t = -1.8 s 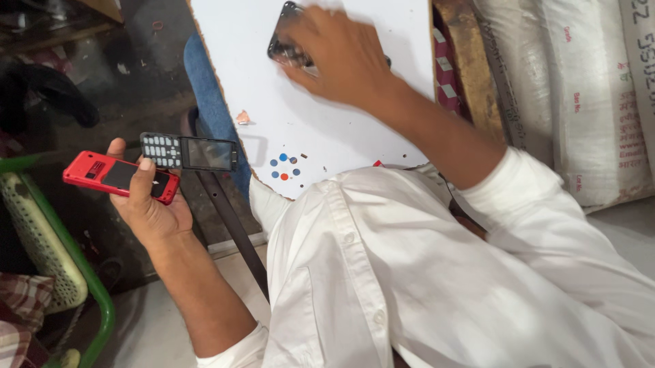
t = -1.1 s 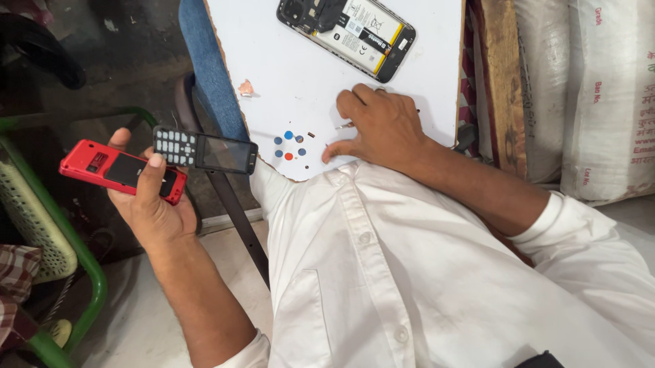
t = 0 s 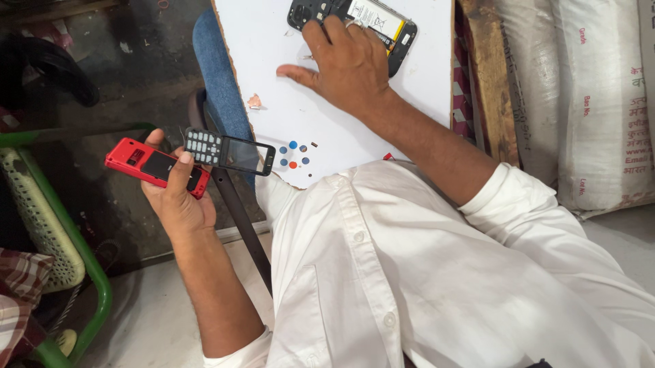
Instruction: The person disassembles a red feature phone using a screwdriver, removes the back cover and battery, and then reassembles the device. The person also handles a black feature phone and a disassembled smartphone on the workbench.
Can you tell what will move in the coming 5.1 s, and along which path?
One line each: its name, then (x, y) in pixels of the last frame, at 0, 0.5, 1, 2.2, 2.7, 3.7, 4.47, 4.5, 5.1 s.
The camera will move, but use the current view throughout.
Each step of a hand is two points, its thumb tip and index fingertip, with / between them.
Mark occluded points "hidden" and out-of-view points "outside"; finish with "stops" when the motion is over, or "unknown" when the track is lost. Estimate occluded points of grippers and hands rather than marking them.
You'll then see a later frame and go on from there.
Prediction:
red feature phone: (158, 168) (193, 143) (201, 125) (212, 125) (277, 102) (253, 116) (274, 106) (274, 104) (254, 125)
black keypad front cover: (229, 152) (270, 138) (281, 134) (287, 138) (322, 141) (372, 45) (374, 43) (376, 44) (316, 109)
small metal screwdriver: (308, 57) (374, 33) (415, 158) (440, 130) hidden hidden (438, 45) (439, 47) (408, 132)
red SIM card adapter: (388, 156) (388, 156) (396, 155) (416, 128) (383, 6) (382, 12) stops
left hand: (189, 156)/(158, 134) (235, 136)/(197, 111) (248, 124)/(212, 99) (253, 126)/(223, 98) (299, 118)/(282, 80) (202, 105)/(269, 69) (276, 99)/(254, 62) (280, 98)/(255, 61) (286, 125)/(245, 85)
right hand: (279, 76)/(313, 39) (359, 28)/(366, 19) (395, 174)/(389, 145) (415, 128)/(418, 120) outside (392, 68)/(395, 33) (419, 47)/(392, 47) (423, 47)/(391, 50) (390, 142)/(373, 134)

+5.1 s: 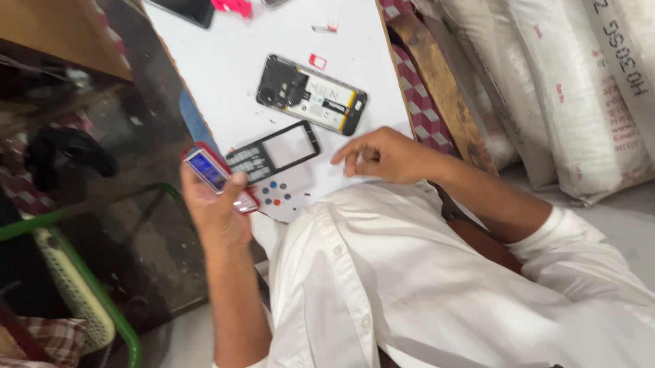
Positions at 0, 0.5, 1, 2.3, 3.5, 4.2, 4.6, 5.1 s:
red feature phone: (219, 178) (257, 192) (274, 183) (291, 170) (265, 171) (250, 177) stops
black keypad front cover: (273, 152) (309, 184) (320, 185) (330, 175) (319, 163) (310, 159) stops
small metal screwdriver: (363, 155) (369, 180) (349, 184) (368, 174) (400, 140) (386, 134) stops
left hand: (246, 172)/(207, 145) (286, 197)/(253, 169) (301, 192)/(278, 159) (312, 182)/(290, 143) (294, 172)/(262, 149) (283, 171)/(246, 153) stops
right hand: (347, 168)/(334, 162) (345, 181)/(347, 179) (334, 190)/(346, 173) (353, 177)/(363, 171) (370, 144)/(373, 130) (356, 153)/(340, 136) (355, 151)/(346, 138) (357, 165)/(338, 130)

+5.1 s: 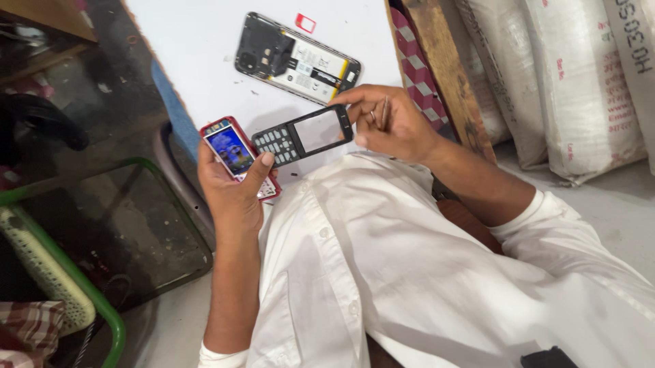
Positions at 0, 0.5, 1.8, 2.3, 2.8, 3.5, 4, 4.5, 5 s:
red feature phone: (238, 158) (267, 148) (280, 156) (343, 173) (344, 166) (346, 161) (332, 164) (303, 127) (202, 150)
black keypad front cover: (303, 135) (336, 125) (325, 116) (325, 116) (325, 116) (325, 116) (325, 116) (325, 116) (315, 127)
small metal screwdriver: (385, 112) hidden (376, 153) (382, 179) (376, 161) (369, 158) (376, 149) (392, 136) (351, 148)
left hand: (272, 153)/(232, 129) (293, 147)/(262, 118) (297, 180)/(282, 116) (333, 185)/(364, 144) (337, 184)/(365, 143) (337, 182)/(363, 130) (319, 186)/(355, 143) (307, 155)/(299, 92) (229, 180)/(184, 130)
right hand: (352, 143)/(332, 105) (328, 158)/(316, 99) (362, 166)/(362, 156) (361, 170)/(365, 161) (349, 175)/(372, 154) (346, 174)/(371, 152) (350, 169)/(374, 146) (353, 155)/(378, 129) (333, 157)/(340, 131)

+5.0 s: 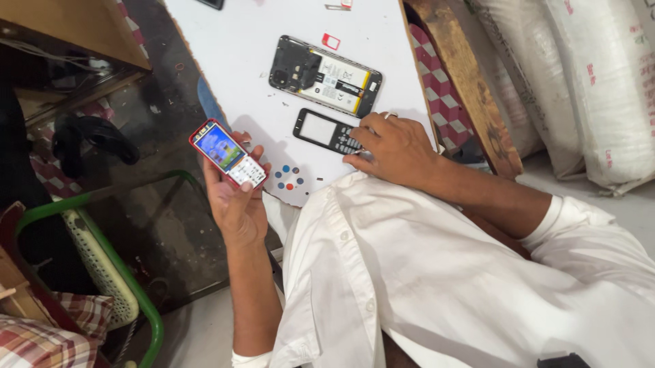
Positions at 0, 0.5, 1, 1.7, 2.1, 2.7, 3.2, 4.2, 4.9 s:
red feature phone: (228, 155) (236, 152) (268, 143) (277, 140) (288, 145) (303, 139) (309, 149) (314, 174) (320, 158)
black keypad front cover: (330, 133) (319, 136) (267, 152) (268, 146) (284, 150) (297, 147) (302, 156) (300, 174) (309, 156)
small metal screwdriver: (365, 155) (383, 141) (347, 146) (342, 159) (323, 155) (352, 129) (362, 124) hidden hidden
left hand: (251, 182)/(214, 138) (258, 185)/(224, 134) (286, 162)/(252, 123) (285, 156)/(264, 120) (293, 158)/(272, 118) (293, 159)/(284, 124) (300, 167)/(300, 135) (287, 154)/(316, 139) (316, 180)/(300, 153)
right hand: (349, 164)/(355, 139) (364, 135)/(362, 128) (314, 154)/(310, 153) (305, 175)/(301, 133) (300, 183)/(280, 95) (317, 152)/(309, 106) (328, 137)/(327, 132) (336, 165)/(322, 144) (344, 153)/(335, 128)

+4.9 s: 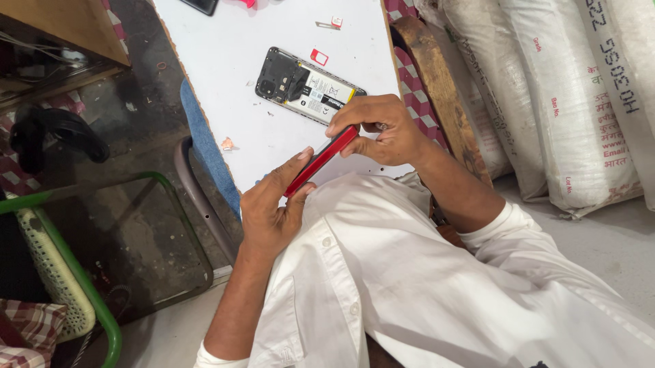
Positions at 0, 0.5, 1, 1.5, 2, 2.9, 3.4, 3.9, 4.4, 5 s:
red feature phone: (321, 160) (328, 147) (319, 163) (312, 173) (315, 176) (258, 173) (203, 187) (224, 181) (224, 181) (236, 180)
black keypad front cover: (317, 155) (325, 142) (313, 161) (312, 163) (315, 166) hidden hidden hidden hidden hidden
small metal screwdriver: hidden (386, 120) (363, 143) (343, 148) (341, 148) (371, 96) (278, 126) (253, 120) (257, 113) (249, 128)
left hand: (316, 182)/(303, 154) (303, 179)/(282, 166) (321, 185)/(296, 163) (322, 181)/(304, 166) (322, 185)/(308, 171) (271, 186)/(253, 164) (231, 184)/(198, 168) (247, 183)/(200, 153) (246, 181)/(197, 153) (256, 180)/(211, 147)
right hand: (345, 156)/(336, 132) (355, 140)/(346, 121) (340, 149)/(331, 138) (323, 163)/(305, 155) (328, 162)/(306, 152) (334, 106)/(333, 85) (276, 123)/(274, 120) (256, 114)/(255, 111) (260, 111)/(255, 110) (254, 116)/(254, 112)

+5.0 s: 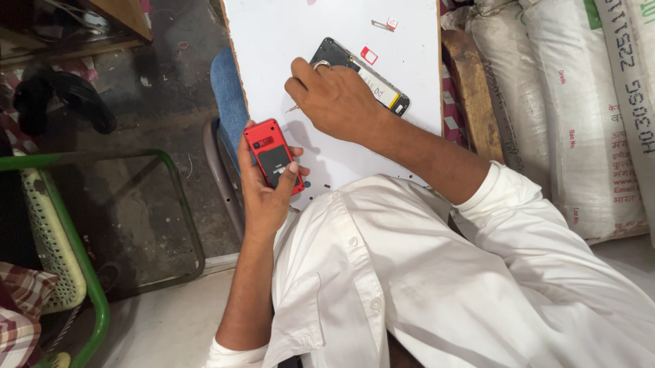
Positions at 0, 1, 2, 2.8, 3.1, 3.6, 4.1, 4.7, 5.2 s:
red feature phone: (274, 158) (321, 163) (323, 155) (332, 152) (331, 152) (330, 150) stops
small metal screwdriver: (295, 108) (348, 119) (398, 113) (366, 108) (356, 115) (341, 116) (349, 103) (347, 103) (343, 110)
left hand: (294, 161)/(254, 122) (336, 171)/(308, 120) (339, 168)/(318, 125) (342, 169)/(324, 124) (341, 170)/(324, 125) (336, 164)/(323, 126) stops
right hand: (301, 97)/(302, 92) (318, 128)/(313, 123) (396, 108)/(378, 96) (357, 119)/(383, 87) (349, 128)/(367, 105) (339, 126)/(354, 116) (341, 123)/(361, 107) (341, 120)/(358, 107) (344, 113)/(354, 110)

